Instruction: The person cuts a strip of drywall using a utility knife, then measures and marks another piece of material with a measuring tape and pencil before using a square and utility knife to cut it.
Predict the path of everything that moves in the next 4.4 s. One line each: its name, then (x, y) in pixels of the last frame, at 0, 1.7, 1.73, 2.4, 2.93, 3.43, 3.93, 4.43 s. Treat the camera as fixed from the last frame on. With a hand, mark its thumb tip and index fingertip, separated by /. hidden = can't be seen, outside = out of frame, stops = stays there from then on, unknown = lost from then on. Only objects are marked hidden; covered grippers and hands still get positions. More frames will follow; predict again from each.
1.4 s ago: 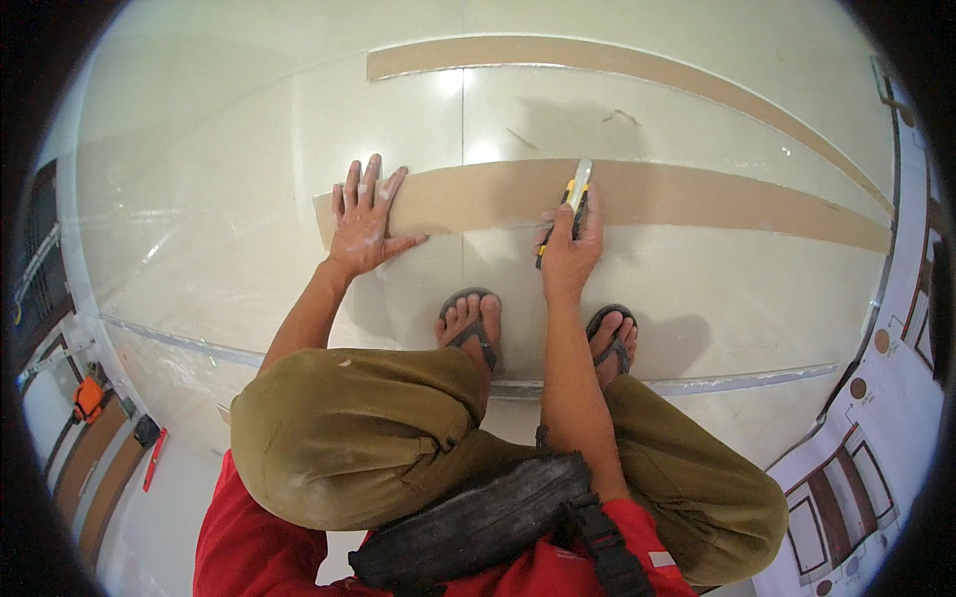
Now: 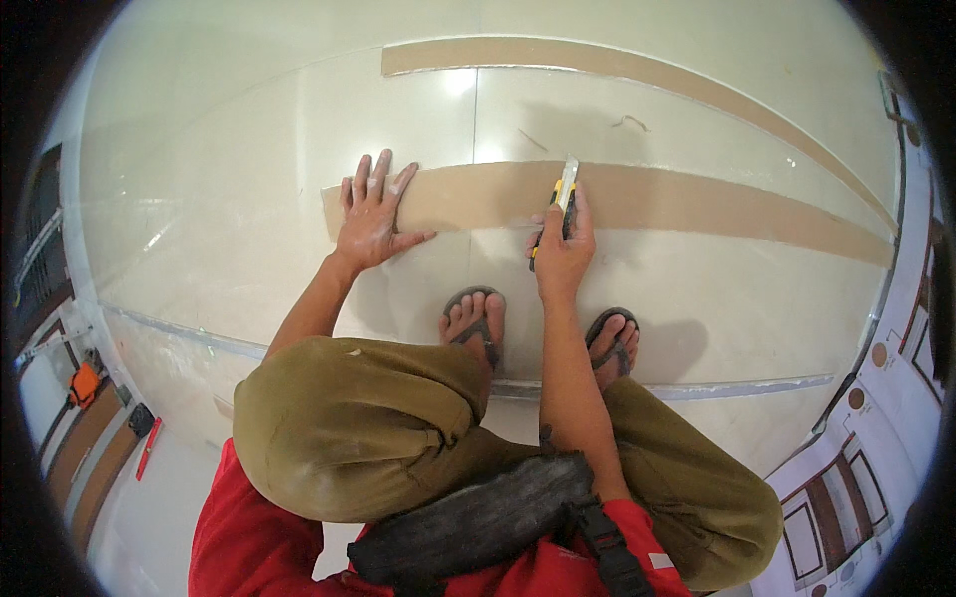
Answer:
yellow and black utility knife: (562, 206) (535, 214) (528, 217) (630, 250) (654, 261) (604, 231) (666, 196) (832, 223)
wide drywall strip, white with brown back: (575, 196) (570, 198) (570, 198) (586, 196) (599, 195) (600, 199) (609, 202) (620, 203)
right hand: (550, 210)/(567, 187) (523, 218)/(542, 193) (515, 223)/(533, 196) (625, 253)/(632, 244) (642, 249)/(642, 255) (587, 235)/(593, 248) (674, 200)/(643, 213) (818, 244)/(814, 239)

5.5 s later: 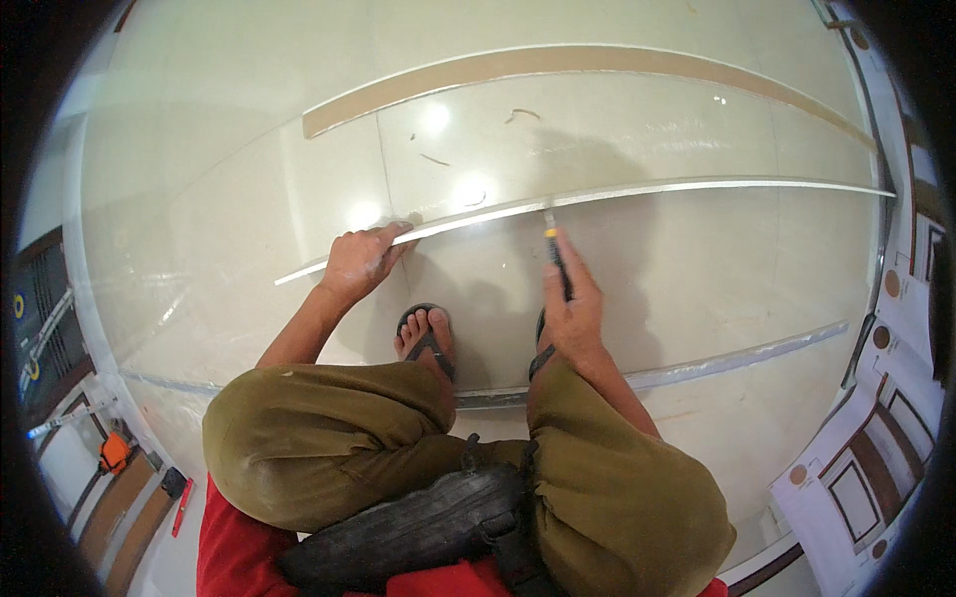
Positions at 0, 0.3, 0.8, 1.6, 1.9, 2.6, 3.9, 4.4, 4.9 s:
yellow and black utility knife: (556, 252) (575, 247) (532, 252) (641, 232) (731, 209) (680, 188) (534, 258) (532, 253) (527, 261)
wide drywall strip, white with brown back: (530, 207) (539, 206) (543, 201) (571, 197) (577, 202) (536, 216) (453, 235) stops
left hand: (404, 245)/(403, 228) (406, 244)/(406, 227) (402, 244)/(404, 226) (373, 251)/(374, 236) (315, 276)/(318, 263) (397, 266)/(397, 244) (433, 255)/(435, 239) stops
right hand: (563, 266)/(570, 231) (558, 264)/(566, 229) (535, 269)/(541, 232) (620, 233)/(639, 215) (709, 205)/(728, 209) (666, 198)/(687, 189) (534, 272)/(527, 270) (534, 290)/(526, 261) (528, 274)/(520, 257)

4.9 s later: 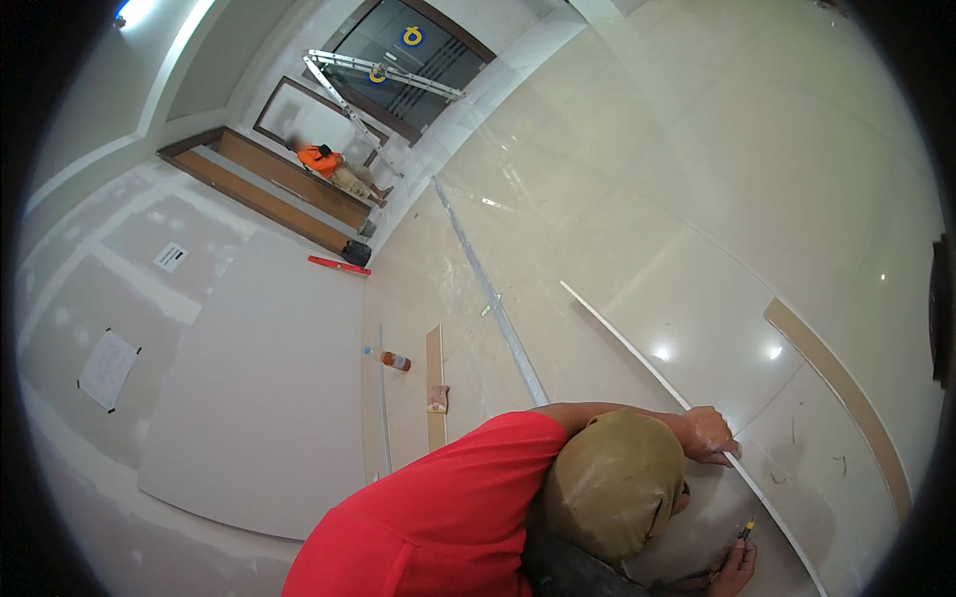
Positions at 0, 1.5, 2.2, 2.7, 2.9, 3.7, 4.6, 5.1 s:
yellow and black utility knife: (744, 534) (744, 535) (745, 533) (742, 540) (738, 558) (805, 551) (722, 465) (869, 475)
wide drywall strip, white with brown back: (739, 469) (740, 469) (742, 470) (750, 473) (770, 487) (792, 547) (764, 507) (656, 399)
left hand: (720, 466)/(731, 455) (719, 467)/(730, 456) (724, 468)/(733, 456) (722, 469)/(735, 460) (709, 469)/(724, 458) (641, 374)/(671, 375) (633, 429)/(682, 400) (658, 438)/(676, 397)
right hand: (737, 542)/(743, 527) (736, 541)/(744, 526) (737, 541)/(743, 528) (737, 550)/(740, 541) (726, 553)/(740, 546) (773, 587)/(822, 546) (701, 510)/(742, 472) (850, 496)/(872, 455)

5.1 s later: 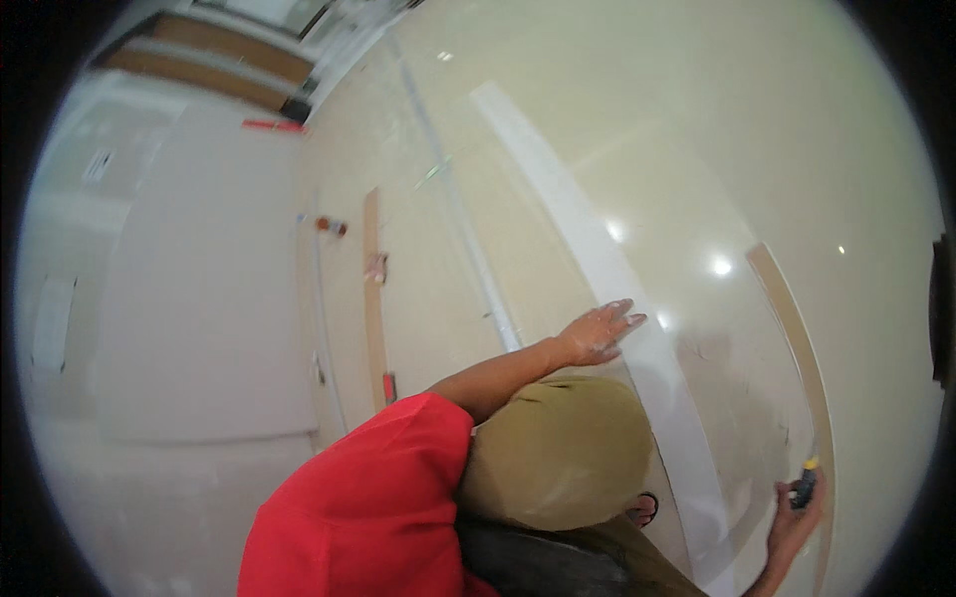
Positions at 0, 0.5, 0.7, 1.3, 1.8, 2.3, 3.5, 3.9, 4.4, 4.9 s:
yellow and black utility knife: (805, 482) (734, 340) (733, 315) (649, 415) (709, 370) (728, 384) stops
wide drywall strip, white with brown back: (651, 366) (641, 346) stops
teal and pink tape measure: hidden (412, 427) (412, 427) (429, 436) (470, 361) (561, 388) (790, 493) (730, 581) (707, 519) (696, 549)
left hand: (616, 357)/(644, 320) (521, 426)/(518, 419) (504, 455)/(495, 451) (469, 441)/(452, 437) (532, 357)/(536, 349) (614, 380)/(639, 377) (695, 260)/(692, 272) (568, 192)/(569, 204) (613, 288)/(612, 304) (573, 218)/(579, 229)
right hand: (785, 491)/(814, 466) (724, 351)/(730, 337) (716, 329)/(721, 326) (641, 428)/(660, 428) (702, 381)/(716, 381) (626, 397)/(637, 372) (735, 534)/(733, 544) (700, 594)/outside (694, 509)/(698, 524) (688, 546)/(694, 550)

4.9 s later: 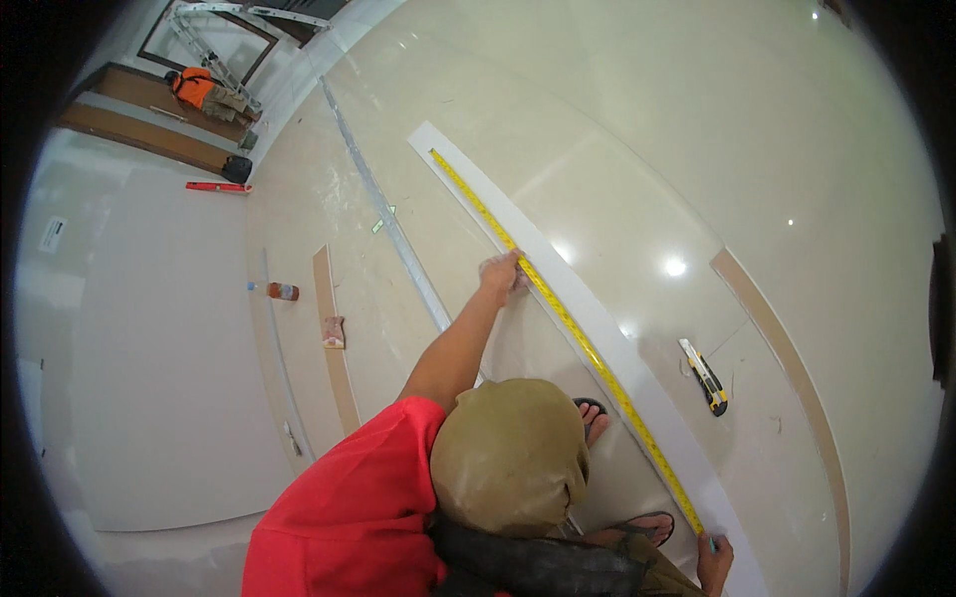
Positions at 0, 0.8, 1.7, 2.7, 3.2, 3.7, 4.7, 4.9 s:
wide drywall strip, white with brown back: (605, 352) (605, 352) (605, 352) (598, 366) (601, 359) (592, 344) (568, 314) (570, 315)
teal and pink tape measure: (711, 543) (702, 512) (713, 517) (717, 528) (711, 508) (711, 509) (746, 551) (748, 552)
left hand: (519, 249)/(526, 260) (524, 255)/(528, 259) (600, 349)/(612, 307) (515, 292)/(555, 256) (597, 403)/(649, 375) (611, 412)/(663, 389) (543, 332)/(597, 295) (555, 337)/(604, 306)
right hand: (703, 537)/(710, 539) (695, 503)/(701, 513) (704, 507)/(712, 517) (710, 516)/(717, 525) (704, 501)/(712, 510) (703, 501)/(711, 509) (738, 544)/(746, 550) (739, 544)/(749, 547)

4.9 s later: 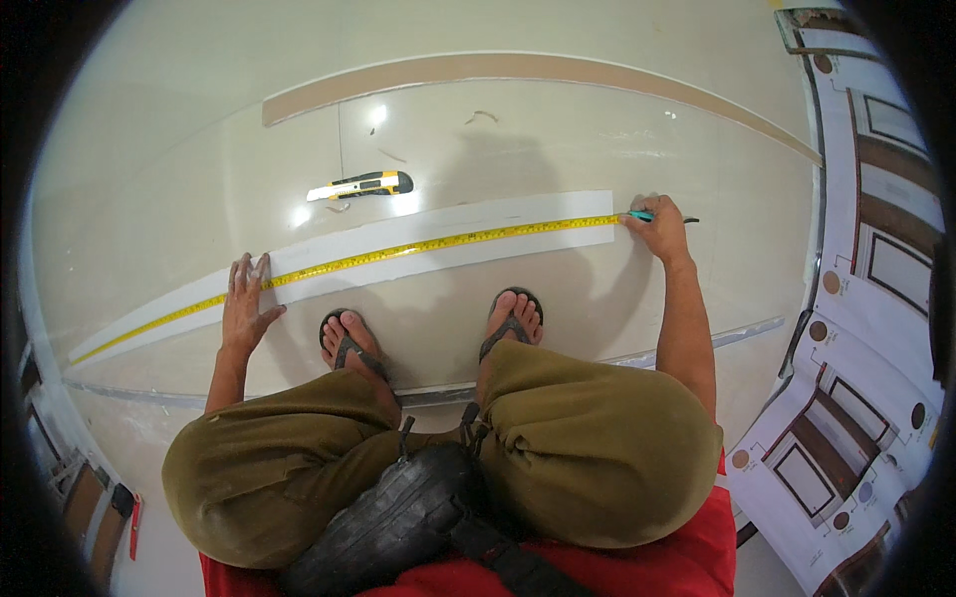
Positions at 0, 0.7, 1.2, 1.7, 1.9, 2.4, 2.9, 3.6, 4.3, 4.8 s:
yellow and black utility knife: (363, 185) (363, 185) (363, 185) (363, 185) (363, 185) (377, 164) (585, 318) (554, 289) (536, 273) (534, 271)
wide drywall strip, white with brown back: (278, 279) (282, 277) (290, 262) stops
left hand: (276, 313)/(263, 255) (277, 310)/(264, 255) (286, 298)/(272, 241) (292, 299)/(271, 240) (273, 298)/(249, 249) (300, 226)/(290, 213) (486, 162)/(466, 176) (489, 216)/(485, 198) (495, 256)/(511, 214) (495, 256)/(513, 214)
right hand: (622, 220)/(637, 210) (620, 227)/(627, 200) (642, 209)/(641, 190) (611, 191)/(628, 153) (483, 177)/(485, 144) (382, 171)/(389, 153) (593, 314)/(588, 298) (558, 289)/(559, 269) (540, 260)/(529, 258) (534, 244)/(523, 255)

